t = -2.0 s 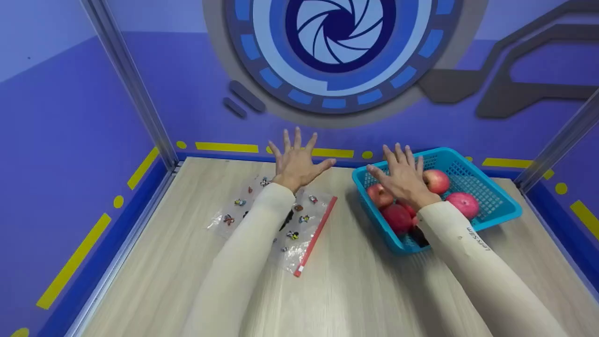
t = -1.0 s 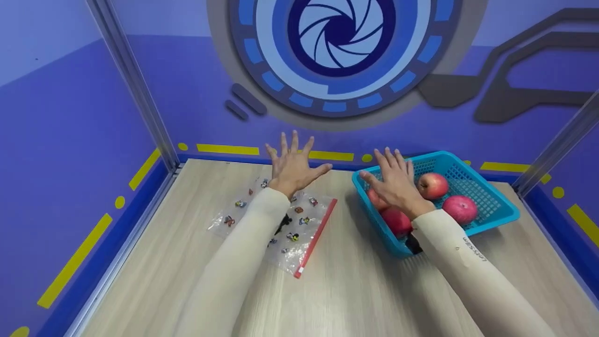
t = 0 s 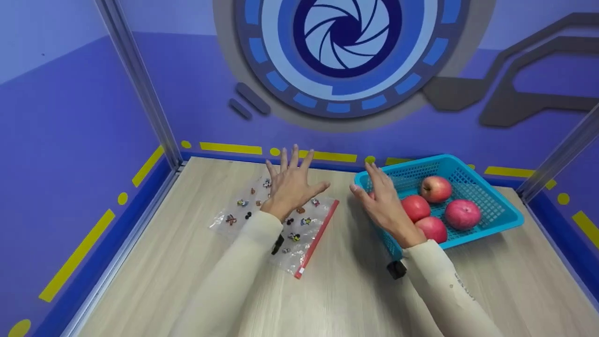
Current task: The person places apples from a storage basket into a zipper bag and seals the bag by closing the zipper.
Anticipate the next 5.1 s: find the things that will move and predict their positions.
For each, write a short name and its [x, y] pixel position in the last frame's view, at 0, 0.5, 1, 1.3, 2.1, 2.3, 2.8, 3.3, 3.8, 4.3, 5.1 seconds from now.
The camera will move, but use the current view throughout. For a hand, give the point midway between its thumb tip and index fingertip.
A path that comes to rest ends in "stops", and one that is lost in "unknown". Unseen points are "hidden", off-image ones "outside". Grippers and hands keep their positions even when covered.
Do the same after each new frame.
clear zipper bag with cartoon prints and red zip: [283, 227] [283, 227] [283, 227] [283, 227] [283, 227] [283, 227] [283, 227] [282, 220] [287, 219] [285, 212] [299, 192]
left hand: [324, 169] [323, 178] [324, 189] [322, 197] [321, 218] [322, 224] [321, 234] [319, 238] [320, 230] [322, 223] [327, 216]
right hand: [361, 177] [356, 187] [353, 199] [350, 205] [341, 218] [340, 220] [336, 223] [333, 226] [337, 223] [334, 218] [339, 219]

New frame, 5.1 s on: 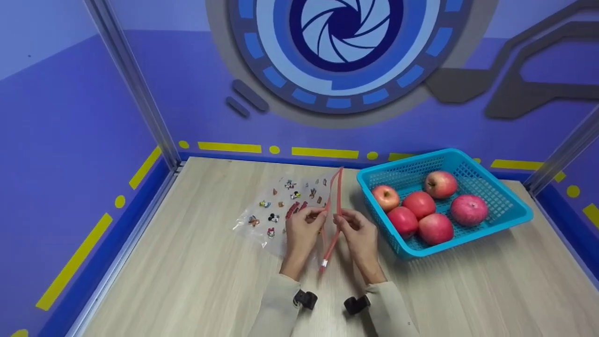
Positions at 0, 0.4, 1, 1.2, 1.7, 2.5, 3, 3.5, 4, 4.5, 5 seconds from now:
clear zipper bag with cartoon prints and red zip: [294, 211] [295, 211] [303, 217] [305, 216] [303, 212] [303, 212] [304, 216] [305, 215] [298, 213] stops
left hand: [329, 215] [324, 214] [314, 210] [307, 207] [290, 203] [280, 201] [295, 205] stops
right hand: [342, 218] [347, 217] [352, 218] [354, 218] [357, 218] [358, 217] [353, 218] [351, 218] [345, 217] [376, 198] [400, 186]

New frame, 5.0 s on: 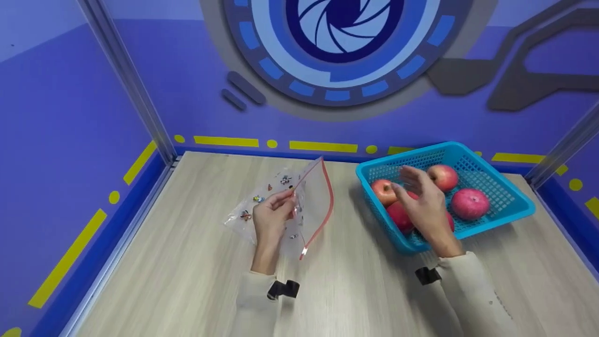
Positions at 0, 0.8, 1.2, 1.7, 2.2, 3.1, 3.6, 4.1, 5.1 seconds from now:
red apple: [413, 198] [413, 198] [413, 198] [413, 198] [418, 199] [418, 192] [413, 182] [396, 176] [350, 186]
right hand: [400, 180] [419, 179] [419, 184] [417, 194] [424, 196] [422, 190] [419, 181] [406, 176] [362, 188]

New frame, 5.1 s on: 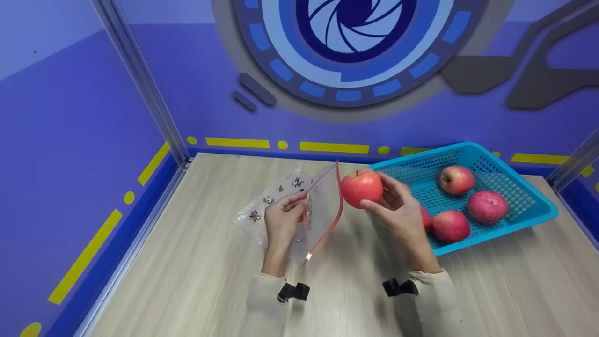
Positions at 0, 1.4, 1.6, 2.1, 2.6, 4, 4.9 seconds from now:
clear zipper bag with cartoon prints and red zip: [304, 213] [301, 220] [304, 221] [307, 230] [306, 228] [313, 200] [328, 198]
red apple: [361, 188] [339, 201] [336, 203] [316, 222] [295, 242] [297, 225] [306, 217]
left hand: [310, 201] [318, 198] [318, 197] [316, 195] [310, 192] [286, 184] [307, 189]
right hand: [373, 190] [348, 203] [347, 205] [350, 206] [355, 210] [368, 171] [383, 183]

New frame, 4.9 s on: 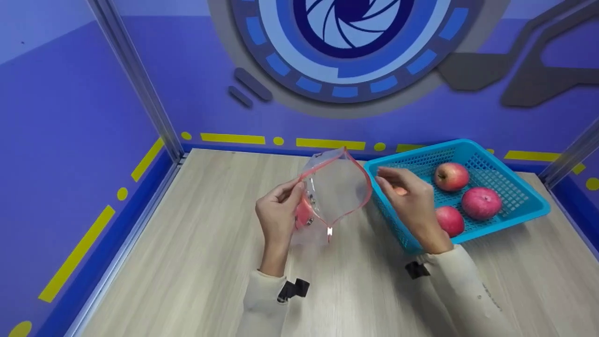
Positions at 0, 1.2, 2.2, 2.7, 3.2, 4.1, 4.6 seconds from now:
deep red apple: [410, 214] [410, 214] [410, 214] [409, 214] [408, 211] [408, 193] [400, 185]
right hand: [380, 179] [415, 197] [410, 213] [409, 216] [410, 212] [416, 193] [411, 187]

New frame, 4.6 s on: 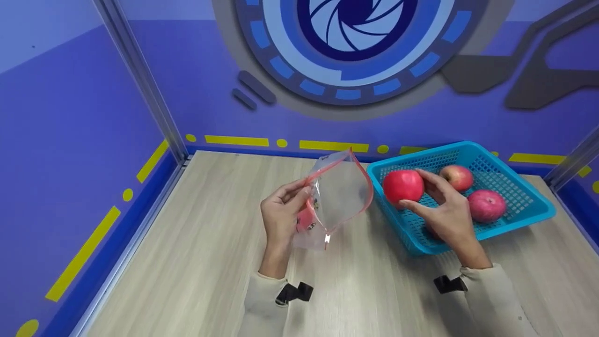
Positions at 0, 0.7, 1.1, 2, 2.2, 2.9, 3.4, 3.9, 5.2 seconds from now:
clear zipper bag with cartoon prints and red zip: [328, 198] [328, 198] [328, 197] [324, 203] [324, 203] [326, 206] [321, 202] [313, 201] [318, 202]
red apple: [305, 217] [305, 217] [305, 217] [303, 217] [302, 217] [299, 217] [296, 217] [291, 217] [294, 223]
deep red apple: [403, 187] [393, 182] [371, 189] [359, 189] [358, 190] [322, 218] [313, 214] [311, 211] [323, 215]
left hand: [311, 188] [311, 189] [311, 189] [309, 187] [310, 187] [312, 188] [299, 183] stops
right hand: [414, 189] [405, 185] [383, 193] [368, 191] [366, 190] [365, 196] [368, 199] [364, 186] [371, 182]

